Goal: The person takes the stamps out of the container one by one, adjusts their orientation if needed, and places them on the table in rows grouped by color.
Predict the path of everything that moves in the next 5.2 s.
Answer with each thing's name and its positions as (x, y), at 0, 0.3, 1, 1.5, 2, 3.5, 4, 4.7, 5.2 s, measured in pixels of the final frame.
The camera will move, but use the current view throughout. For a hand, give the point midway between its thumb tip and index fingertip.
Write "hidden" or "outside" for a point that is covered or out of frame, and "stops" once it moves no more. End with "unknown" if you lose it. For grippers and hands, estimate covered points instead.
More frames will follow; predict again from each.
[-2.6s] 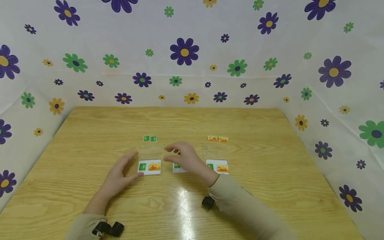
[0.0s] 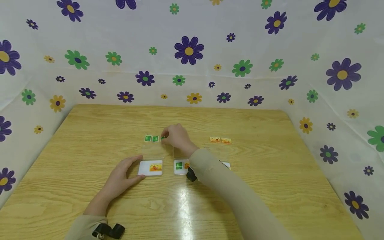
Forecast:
yellow-orange stamp: (156, 167) (156, 167) (156, 167) (156, 167) (156, 167) (156, 165) (168, 156) (196, 144) (214, 141)
right hand: (163, 139) (163, 138) (163, 138) (160, 142) (157, 164) (159, 164) (170, 155) (197, 143) (215, 141)

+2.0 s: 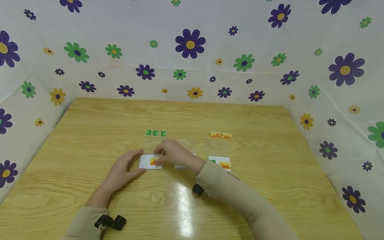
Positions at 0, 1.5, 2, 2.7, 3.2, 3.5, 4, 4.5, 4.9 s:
yellow-orange stamp: (155, 161) (157, 159) (169, 151) (197, 139) (215, 137) (226, 134) (235, 136) stops
right hand: (157, 158) (160, 159) (171, 150) (197, 139) (215, 136) (225, 134) (235, 135) stops

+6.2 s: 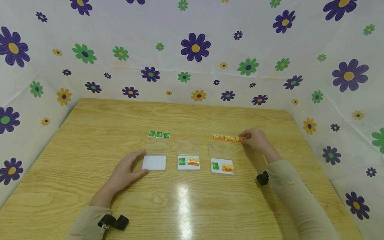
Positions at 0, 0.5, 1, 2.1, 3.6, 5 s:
green stamp: (182, 161) (182, 161) (182, 161) (182, 161) (187, 146) (174, 135)
left hand: (150, 160) (155, 155) (172, 155) (184, 159) stops
right hand: (240, 138) (232, 137) (212, 143) (187, 158) (188, 146) (174, 135)

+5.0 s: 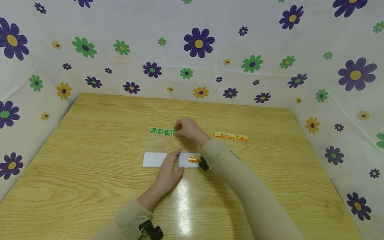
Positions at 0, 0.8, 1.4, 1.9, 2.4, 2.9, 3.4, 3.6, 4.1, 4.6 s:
yellow-orange stamp: (194, 159) (194, 159) (194, 159) (194, 159) (194, 159) (196, 158) (210, 148) (219, 144) (240, 139) (252, 137)
right hand: (176, 132) (181, 133) (190, 145) (196, 157) (196, 159) (198, 157) (211, 148) (220, 144) (240, 138) (252, 137)

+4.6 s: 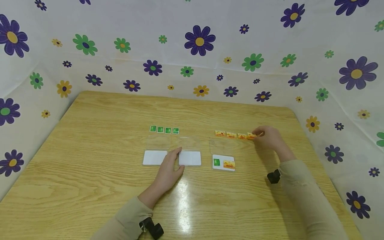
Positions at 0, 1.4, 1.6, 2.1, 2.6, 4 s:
left hand: (184, 155) (184, 155) (184, 155) (185, 155) (196, 152) (217, 159)
right hand: (252, 135) (253, 136) (253, 135) (243, 137) (236, 142) (222, 154)

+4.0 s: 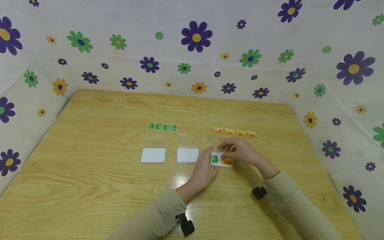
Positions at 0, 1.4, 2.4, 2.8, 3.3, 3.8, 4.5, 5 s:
green stamp: (215, 159) (215, 157) (212, 126) (199, 118) (185, 124) (182, 127) stops
right hand: (220, 151) (216, 156) (213, 127) (201, 119) (187, 124) (184, 127) (189, 125) (210, 135)

